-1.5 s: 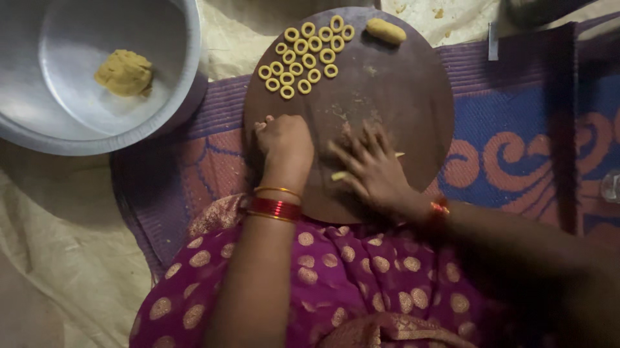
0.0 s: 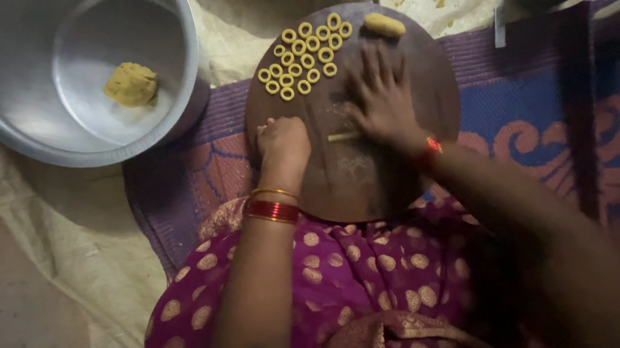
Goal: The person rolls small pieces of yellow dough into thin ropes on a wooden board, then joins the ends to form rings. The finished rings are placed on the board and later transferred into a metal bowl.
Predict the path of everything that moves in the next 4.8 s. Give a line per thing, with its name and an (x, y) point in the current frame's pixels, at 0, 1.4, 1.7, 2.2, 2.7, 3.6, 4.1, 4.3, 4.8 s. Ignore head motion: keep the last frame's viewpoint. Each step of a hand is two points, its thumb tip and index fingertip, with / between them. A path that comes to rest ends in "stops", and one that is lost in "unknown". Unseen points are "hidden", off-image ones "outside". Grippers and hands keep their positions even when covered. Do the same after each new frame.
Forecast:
thin yellow dough rope: (364, 133) (376, 127) (382, 164) (367, 121) (360, 116) (353, 113) (375, 155) (381, 148) (370, 136)
right hand: (345, 106)/(347, 62) (301, 128)/(306, 80) (350, 198)/(348, 157) (327, 103)/(332, 58) (321, 94)/(322, 52) (342, 78)/(342, 39) (382, 180)/(382, 134) (333, 188)/(322, 147) (312, 162)/(314, 112)

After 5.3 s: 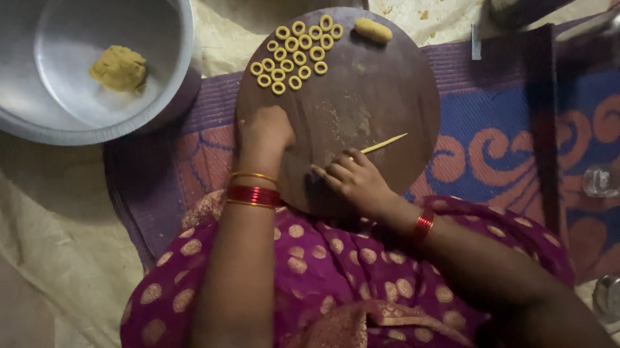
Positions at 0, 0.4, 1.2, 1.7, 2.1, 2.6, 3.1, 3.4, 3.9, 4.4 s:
thin yellow dough rope: (363, 151) (370, 149) (367, 144) (362, 145) (363, 140) (357, 127) (377, 144) (373, 116) (380, 146) (376, 124)
left hand: (284, 132)/(279, 127) (334, 94)/(321, 110) (337, 153)/(332, 169) (318, 153)/(304, 145) (288, 144)/(283, 143) (287, 149)/(281, 146) stops
right hand: (336, 186)/(318, 166) (371, 154)/(372, 142) (401, 135)/(402, 125) (403, 114)/(405, 100) (360, 127)/(356, 93) (347, 110)/(350, 68) (382, 135)/(386, 98) (366, 83)/(370, 44) (368, 174)/(364, 131) (321, 119)/(323, 73)

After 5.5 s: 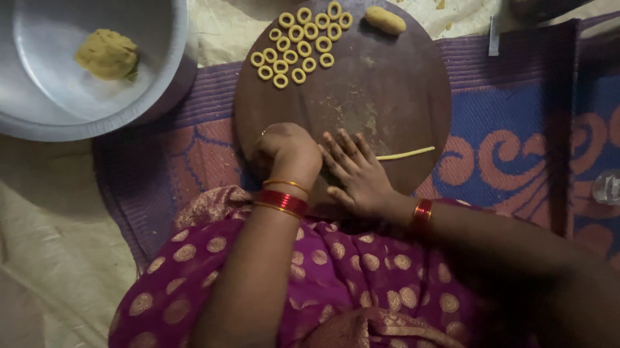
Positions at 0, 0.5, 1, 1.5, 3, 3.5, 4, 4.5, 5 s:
thin yellow dough rope: (379, 158) (375, 136) (368, 155) (370, 146) (372, 116) (377, 129) (383, 144) (386, 106) (390, 145)
left hand: (297, 150)/(286, 147) (296, 146)/(287, 143) (292, 144)/(284, 142) stops
right hand: (324, 185)/(321, 141) (309, 125)/(306, 86) (364, 149)/(361, 112) (358, 141)/(365, 96) (381, 81)/(391, 35) (391, 106)/(396, 60) (418, 136)/(422, 92) (391, 66)/(400, 19) (406, 165)/(410, 119)

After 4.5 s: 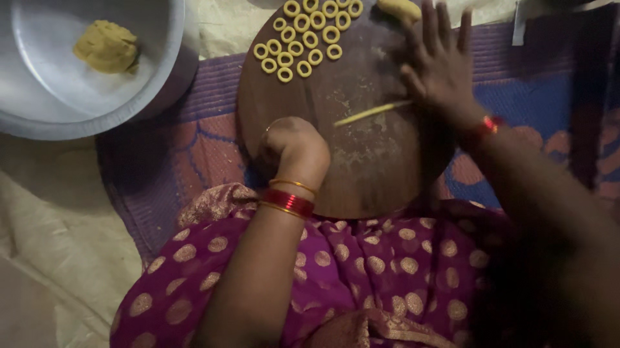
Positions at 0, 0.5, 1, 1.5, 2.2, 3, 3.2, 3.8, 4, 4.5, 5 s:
thin yellow dough rope: (394, 105) (397, 148) (395, 106) (393, 149) (385, 152) (385, 158) (387, 146) (378, 164) (381, 129) (375, 160) (380, 114)
left hand: (294, 139)/(291, 140) (294, 144)/(288, 142) (295, 142)/(288, 139) (294, 143)/(289, 142) (301, 147)/(293, 142) (292, 130)/(285, 129) (264, 117)/(258, 115) (265, 114)/(260, 114) (266, 113)/(261, 114) (264, 112)/(260, 112) (258, 112)/(261, 110)
right hand: (400, 63)/(411, 12) (414, 169)/(419, 121) (369, 81)/(378, 28) (356, 167)/(355, 120) (346, 180)/(344, 136) (329, 190)/(322, 148) (313, 148)/(311, 106) (315, 197)/(308, 155) (298, 119)/(295, 76) (312, 195)/(303, 155) (366, 76)/(379, 30)

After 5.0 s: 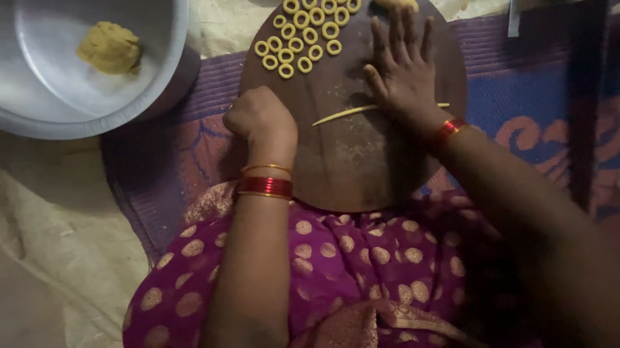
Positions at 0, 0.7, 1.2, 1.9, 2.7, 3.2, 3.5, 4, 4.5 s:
thin yellow dough rope: (380, 107) (378, 139) (376, 143) (377, 120) (393, 137) (392, 133) (392, 134) (390, 130) (388, 123)
left hand: (260, 106)/(263, 104) (257, 103)/(262, 104) (257, 103)/(261, 103) (255, 100)/(261, 102) (256, 103)/(261, 102) (276, 105)/(280, 107) (333, 122)/(336, 121) (332, 150)/(327, 140) (270, 110)/(264, 109)
right hand: (366, 70)/(378, 26) (381, 126)/(384, 89) (384, 153)/(392, 107) (397, 103)/(407, 53) (497, 79)/(464, 72) (434, 125)/(433, 118) (432, 129)/(436, 117) (437, 124)/(430, 111) (355, 100)/(363, 56)

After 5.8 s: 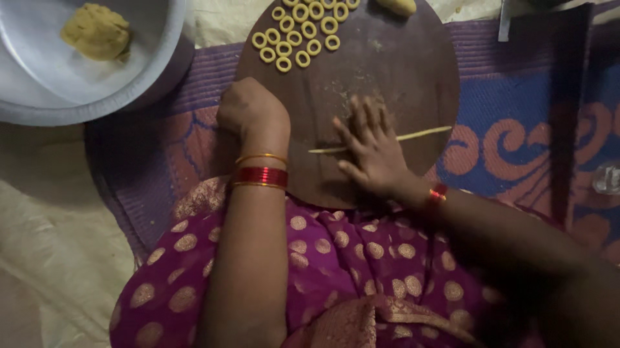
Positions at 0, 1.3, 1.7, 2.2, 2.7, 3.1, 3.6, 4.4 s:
thin yellow dough rope: (381, 141) (381, 116) (375, 148) (373, 112) (374, 147) (373, 111) (371, 128) (370, 125)
left hand: (250, 97)/(254, 97) (264, 98)/(257, 96) (248, 95)/(253, 96) (245, 91)/(249, 93) (246, 94)/(249, 96) (246, 94)/(249, 96) (243, 94)/(247, 96) (239, 98)/(236, 98)
right hand: (339, 160)/(339, 113) (286, 96)/(284, 51) (337, 171)/(344, 123) (363, 73)/(369, 29) (383, 155)/(383, 114) (372, 83)/(377, 33) (398, 105)/(400, 66) (453, 79)/(445, 90)

